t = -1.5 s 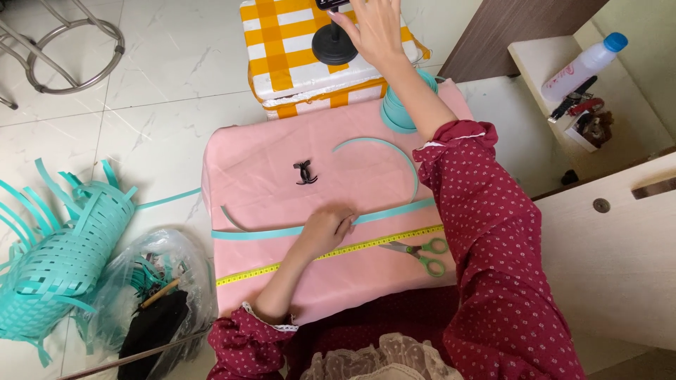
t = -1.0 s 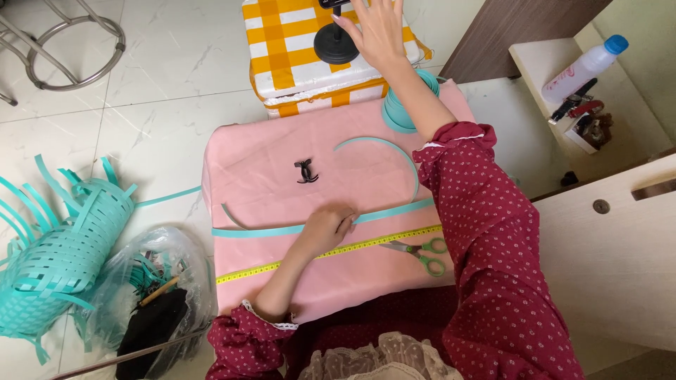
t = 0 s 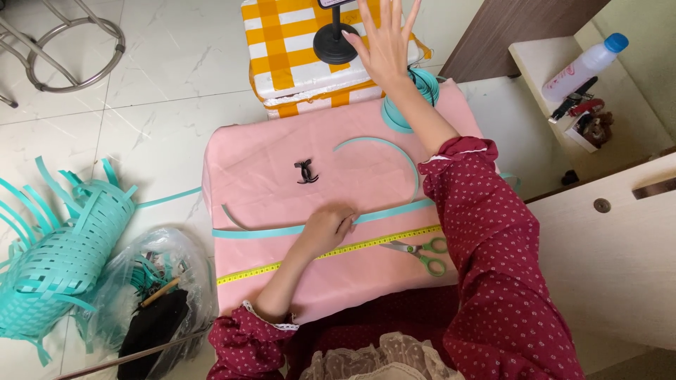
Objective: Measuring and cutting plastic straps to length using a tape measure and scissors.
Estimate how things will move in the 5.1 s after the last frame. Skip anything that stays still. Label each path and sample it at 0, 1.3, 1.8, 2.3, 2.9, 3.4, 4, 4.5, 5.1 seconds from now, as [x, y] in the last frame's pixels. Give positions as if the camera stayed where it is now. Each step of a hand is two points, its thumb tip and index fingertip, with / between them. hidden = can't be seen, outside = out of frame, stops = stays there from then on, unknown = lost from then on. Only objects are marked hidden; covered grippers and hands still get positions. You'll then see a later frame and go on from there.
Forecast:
teal plastic strap lengths: [322, 224] [333, 224] [329, 225] [329, 223] [330, 223] [330, 223] [331, 223] [325, 224] [354, 213]

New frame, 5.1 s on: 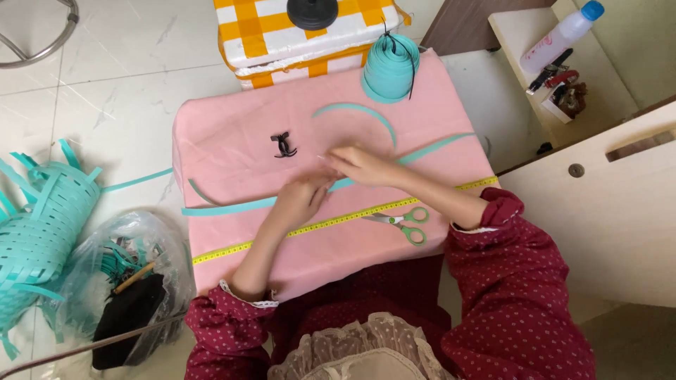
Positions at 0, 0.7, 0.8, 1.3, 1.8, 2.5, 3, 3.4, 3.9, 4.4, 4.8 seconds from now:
teal plastic strap lengths: [336, 185] [331, 178] [332, 178] [332, 174] [318, 184] [308, 178] [306, 185] [302, 186] [283, 198] [265, 207] [255, 213]
left hand: [328, 186]/[332, 185] [286, 182]/[289, 194] [283, 184]/[285, 201] [263, 185]/[262, 202] [217, 198]/[220, 210] [205, 207]/[205, 201] [203, 210]/[201, 212] [198, 210]/[195, 215] [187, 216]/[187, 217] [181, 226]/[182, 229] [184, 227]/[186, 229]
right hand: [327, 157]/[330, 169] [386, 178]/[389, 177] [383, 175]/[387, 173] [392, 168]/[395, 171] [416, 181]/[417, 176] [423, 168]/[419, 166] [430, 171]/[418, 161] [422, 175]/[417, 171] [417, 184]/[415, 188] [414, 184]/[409, 186] [413, 189]/[409, 189]

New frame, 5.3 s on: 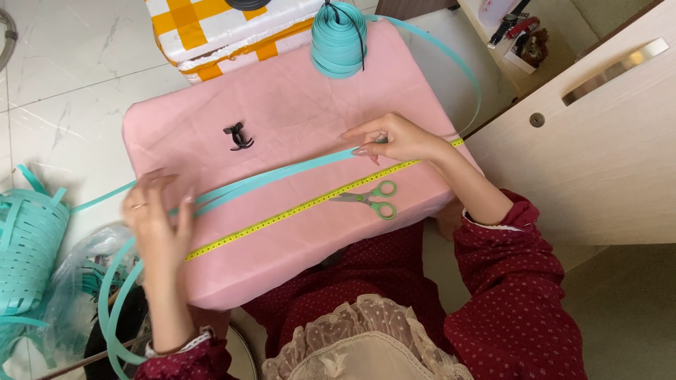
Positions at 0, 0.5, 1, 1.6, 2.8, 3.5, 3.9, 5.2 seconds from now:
green-handled scissors: [368, 197] [368, 197] [369, 197] [384, 200] [414, 215] [366, 185] [364, 181] [362, 181]
teal plastic strap lengths: [211, 196] [219, 197] [231, 186] [233, 188] [233, 187] [231, 183] stops
left hand: [194, 198]/[178, 180] [348, 156]/[347, 170] [347, 157]/[349, 161] [340, 153]/[346, 160] [336, 152]/[343, 155] stops
right hand: [362, 155]/[344, 140] [359, 160]/[334, 118] [381, 196]/[380, 180] [398, 214]/[392, 195] [427, 233]/[418, 205] [362, 201]/[358, 190] [357, 198]/[357, 188] [356, 197]/[355, 191]

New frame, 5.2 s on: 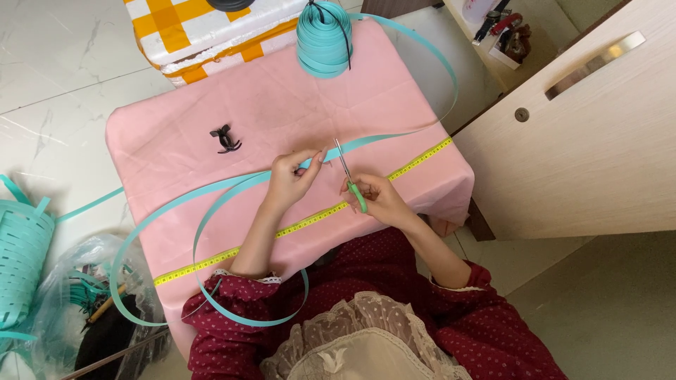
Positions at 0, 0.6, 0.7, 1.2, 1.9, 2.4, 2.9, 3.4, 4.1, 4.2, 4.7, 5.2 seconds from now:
green-handled scissors: [351, 182] [340, 175] [339, 174] [337, 174] [336, 174] [336, 174] [336, 176] [350, 179] [345, 189] stops
teal plastic strap lengths: [214, 188] [209, 189] [207, 190] [205, 191] [205, 191] [205, 191] [205, 191] [205, 191] [209, 191] [207, 191] [290, 168] [305, 133]
left hand: [321, 156]/[325, 158] [314, 156]/[320, 163] [312, 154]/[318, 163] [310, 154]/[314, 165] [310, 156]/[315, 166] [310, 155]/[314, 166] [310, 156]/[314, 168] [308, 152]/[313, 160] [319, 158]/[323, 166] [321, 158]/[324, 167] [272, 181]/[274, 185] [182, 202]/[187, 197]
right hand: [344, 197]/[343, 192] [337, 189]/[336, 188] [337, 188]/[335, 188] [334, 182]/[332, 188] [333, 183]/[331, 188] [332, 185]/[332, 189] [332, 185]/[331, 189] [344, 191]/[345, 178] [343, 168]/[337, 164] [337, 161]/[335, 171] [446, 93]/[438, 107] [464, 78]/[455, 93]

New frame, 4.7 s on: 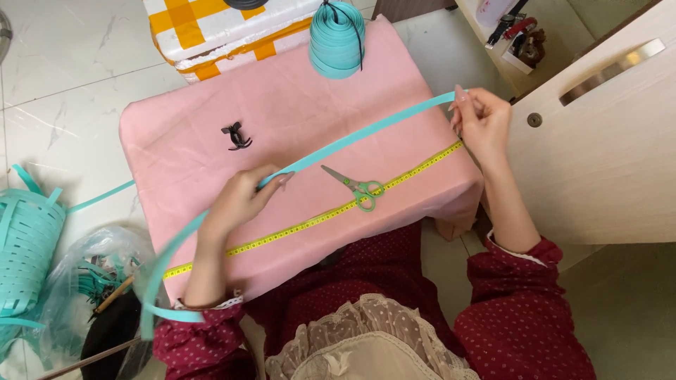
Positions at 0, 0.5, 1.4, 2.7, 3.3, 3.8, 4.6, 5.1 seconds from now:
teal plastic strap lengths: [301, 165] [316, 131] [308, 132] [337, 176] [321, 179] stops
roll of teal plastic strap: [337, 41] [337, 41] [337, 41] [337, 41] [337, 41] [327, 40] [315, 54] [314, 64]
left hand: [283, 178]/[284, 181] [193, 196]/[198, 192] [195, 200]/[199, 188] [230, 208]/[218, 181] [236, 212]/[212, 169] [212, 198]/[191, 168] [202, 194]/[185, 167] [205, 167]/[192, 145]
right hand: [461, 93]/[452, 107] [479, 78]/[469, 93] [397, 118]/[407, 83] [433, 93]/[427, 71] [366, 29]/[353, 12] [347, 16]/[344, 10] [322, 29]/[326, 32] [316, 45]/[319, 13]

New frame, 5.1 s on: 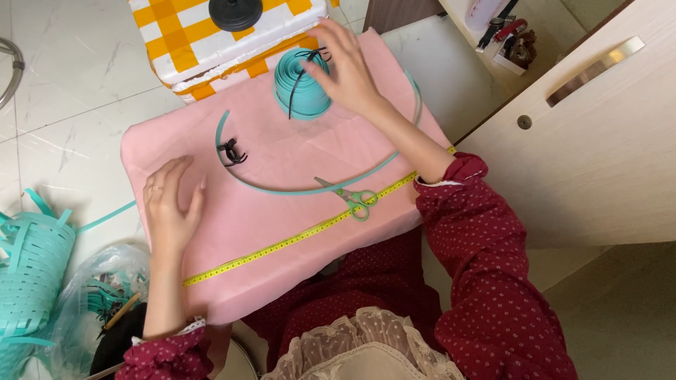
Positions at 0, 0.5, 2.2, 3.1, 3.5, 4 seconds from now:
roll of teal plastic strap: [303, 83] [299, 85] [294, 77] [292, 73] stops
left hand: [205, 183]/[192, 162] [267, 91]/[273, 92] unknown
right hand: [308, 62]/[310, 32] [290, 90]/[286, 61] [331, 45]/[322, 42] [334, 108]/[323, 100] [334, 105]/[319, 100] [325, 105]/[320, 98]

